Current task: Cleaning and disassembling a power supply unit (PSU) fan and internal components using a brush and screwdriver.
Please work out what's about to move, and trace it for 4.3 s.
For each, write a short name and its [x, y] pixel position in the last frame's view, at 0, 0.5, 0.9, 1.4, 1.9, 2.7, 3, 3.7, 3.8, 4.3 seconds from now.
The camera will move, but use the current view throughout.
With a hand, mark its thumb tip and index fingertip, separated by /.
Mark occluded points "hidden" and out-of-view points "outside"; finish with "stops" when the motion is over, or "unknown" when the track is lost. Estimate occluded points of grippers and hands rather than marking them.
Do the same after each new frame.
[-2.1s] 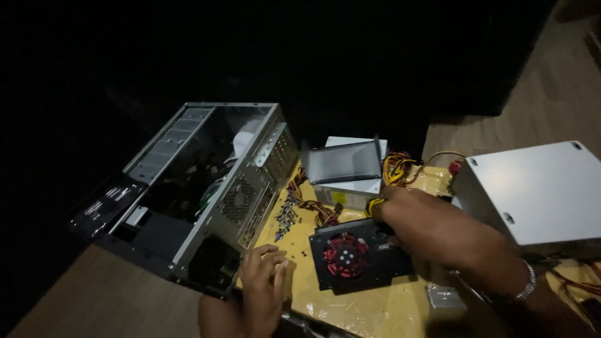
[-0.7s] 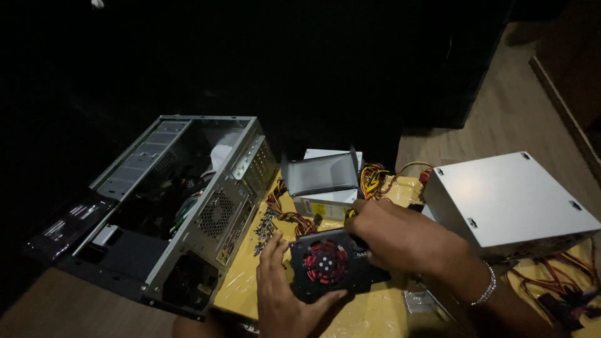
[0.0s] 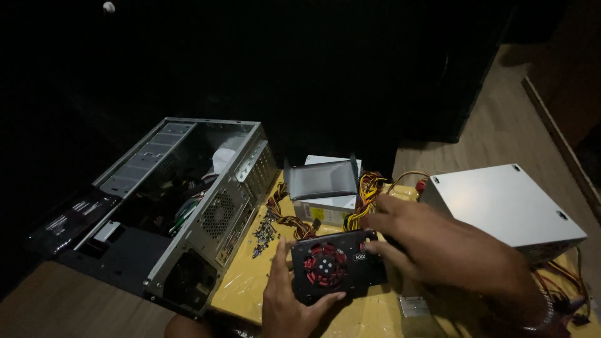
green-handled screwdriver: hidden [389, 214] [366, 218] [365, 220] [371, 219] [353, 219] [350, 223] [361, 207] [357, 208] [362, 204]
left hand: [343, 296]/[284, 241] [347, 296]/[339, 247] [349, 293]/[339, 243] [349, 292]/[339, 243] [349, 292]/[339, 242] [343, 263]/[338, 235] [345, 258]/[338, 232] [346, 263]/[345, 236] stops
right hand: [379, 248]/[361, 225] [373, 235]/[385, 196] [355, 239]/[362, 200] [353, 240]/[364, 208] [354, 236]/[371, 204] [332, 226]/[357, 198] [349, 239]/[346, 211] [353, 225]/[345, 180] [364, 230]/[349, 192] [354, 219]/[345, 182]

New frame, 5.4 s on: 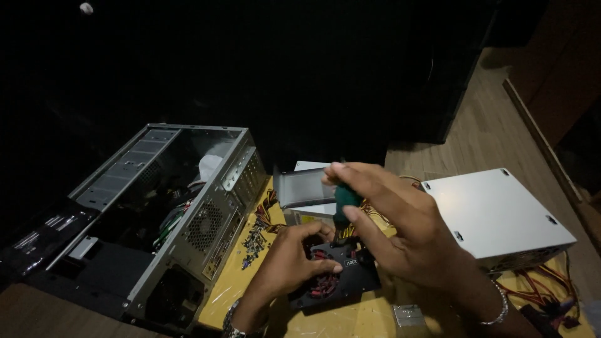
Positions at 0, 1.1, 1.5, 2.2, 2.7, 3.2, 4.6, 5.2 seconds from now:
green-handled screwdriver: [345, 205] [339, 224] [336, 224] [338, 226] [339, 219] [307, 263] [293, 285] [304, 270]
black fan with red blades: [321, 276] [313, 276] [313, 276] [313, 277] [314, 272] [312, 279] [302, 275] [309, 276]
open black power supply unit: [335, 276] [328, 277] [328, 277] [328, 276] [329, 268] [325, 277] [307, 282] [319, 276]
left hand: [337, 271]/[333, 245] [282, 233]/[288, 229] [246, 297]/[245, 292] [309, 327]/[274, 263] [325, 311]/[284, 267] [326, 311]/[288, 267] [318, 310]/[286, 266] [324, 312]/[288, 266]
right hand: [350, 218]/[333, 175] [349, 266]/[341, 247] [343, 264]/[338, 250] [345, 265]/[340, 251] [349, 230]/[324, 187] [298, 278]/[291, 246] [285, 304]/[275, 268] [294, 292]/[272, 249]

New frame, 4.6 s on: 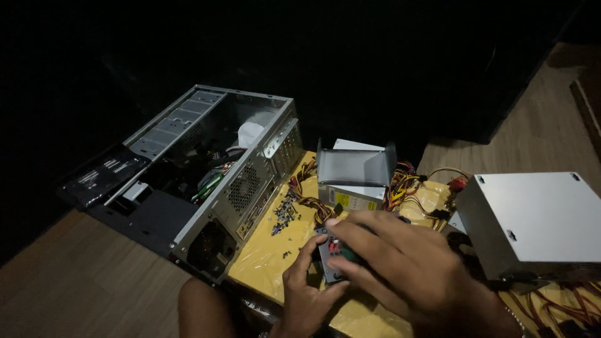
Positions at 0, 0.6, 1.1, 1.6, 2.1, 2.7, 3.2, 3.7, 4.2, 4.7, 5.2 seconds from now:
green-handled screwdriver: [349, 252] [364, 238] [360, 236] [349, 245] [352, 253] [355, 255] [355, 249] [365, 245] [384, 251] [371, 247] [383, 239]
black fan with red blades: [338, 250] [345, 252] [348, 255] [349, 262] [342, 256] [341, 256] [344, 255] [342, 260] [340, 249] [348, 259] [353, 256]
open black power supply unit: [342, 257] [355, 254] [363, 255] [355, 261] [355, 261] [356, 261] [357, 259] [342, 260] [339, 252] [362, 259] [365, 256]
left hand: [352, 285]/[326, 237] [358, 288]/[327, 238] [358, 290]/[329, 240] [354, 291]/[339, 254] [354, 292]/[343, 278] [350, 294]/[333, 281] [350, 292]/[336, 281] [342, 282]/[334, 275] [342, 280]/[333, 277] [351, 289]/[337, 279] [353, 288]/[337, 281]
right hand: [338, 269]/[333, 233] [350, 258]/[334, 212] [366, 257]/[346, 206] [362, 265]/[340, 222] [349, 270]/[333, 223] [354, 274]/[338, 231] [357, 268]/[336, 221] [375, 261]/[340, 221] [366, 265]/[356, 202] [379, 270]/[347, 222] [401, 253]/[379, 210]

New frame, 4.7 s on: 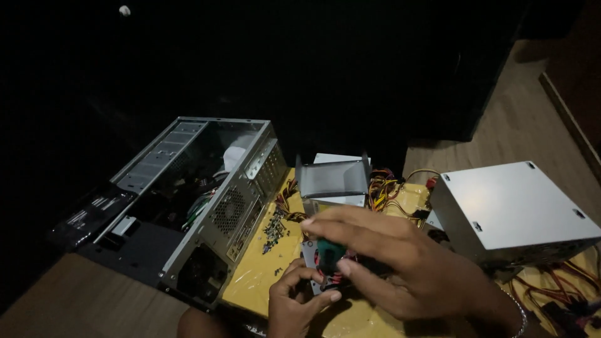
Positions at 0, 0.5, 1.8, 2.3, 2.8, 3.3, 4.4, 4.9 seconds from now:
green-handled screwdriver: [329, 253] [342, 246] hidden hidden [447, 272] outside [435, 287] [441, 285]
black fan with red blades: [332, 269] [335, 266] [331, 263] [332, 264] [355, 296] [373, 327] [340, 303] [355, 294]
open black power supply unit: [346, 268] [348, 265] [340, 265] [341, 266] [362, 280] [374, 301] [358, 286] [362, 285]
left hand: [336, 298]/[323, 289] [337, 296]/[322, 291] [327, 294]/[321, 293] [316, 287]/[309, 286] [344, 317]/[331, 315] [341, 328]/[346, 307] [313, 293]/[317, 292] [338, 281]/[337, 291]
right hand: [339, 274]/[305, 234] [360, 256]/[334, 220] [345, 268]/[344, 246] [348, 268]/[346, 250] [449, 289]/[422, 243] outside [450, 310]/[454, 305] [445, 309]/[448, 297]

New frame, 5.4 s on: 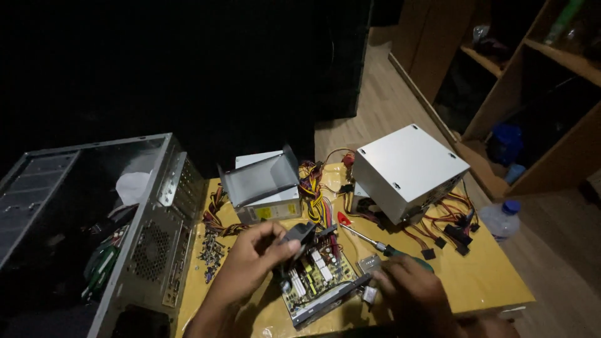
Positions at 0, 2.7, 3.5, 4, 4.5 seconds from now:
black fan with red blades: [298, 240] [293, 215] [293, 217] [298, 219] [302, 205]
wooden brush with red-tipped handle: [360, 250] [350, 257] [349, 241] [371, 206] [337, 224]
left hand: [296, 247]/[291, 250] [269, 199]/[298, 187] [272, 201]/[302, 190] [268, 199]/[300, 187] [261, 202]/[290, 168]
right hand: [375, 279]/[380, 274] [317, 233]/[315, 238] [310, 228]/[307, 211] [323, 204]/[321, 195] [303, 228]/[316, 219]

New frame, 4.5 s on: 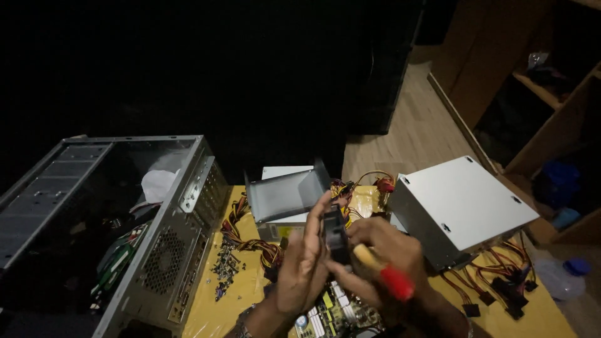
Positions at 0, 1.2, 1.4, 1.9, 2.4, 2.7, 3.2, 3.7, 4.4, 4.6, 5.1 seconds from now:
wooden brush with red-tipped handle: [373, 263] [393, 246] [397, 246] [390, 252] [397, 273] [401, 275] [413, 257] [420, 250] [405, 285] [424, 247] [422, 273]
left hand: [291, 230]/[324, 190] [318, 227]/[332, 225] [318, 227]/[333, 218] [319, 229]/[334, 220] [318, 233]/[333, 219] [320, 234]/[335, 221] [323, 234]/[340, 220] [315, 233]/[329, 213] [324, 241]/[339, 218] [320, 236]/[336, 218] [344, 255]/[345, 228]
right hand: [334, 263]/[350, 255] [351, 246]/[351, 237] [352, 245]/[350, 237] [352, 249]/[345, 241] [350, 253]/[352, 254] [363, 278]/[357, 277] [361, 244]/[355, 234] [364, 236]/[363, 232] [347, 267]/[352, 255] [372, 232]/[367, 218] [365, 253]/[365, 236]

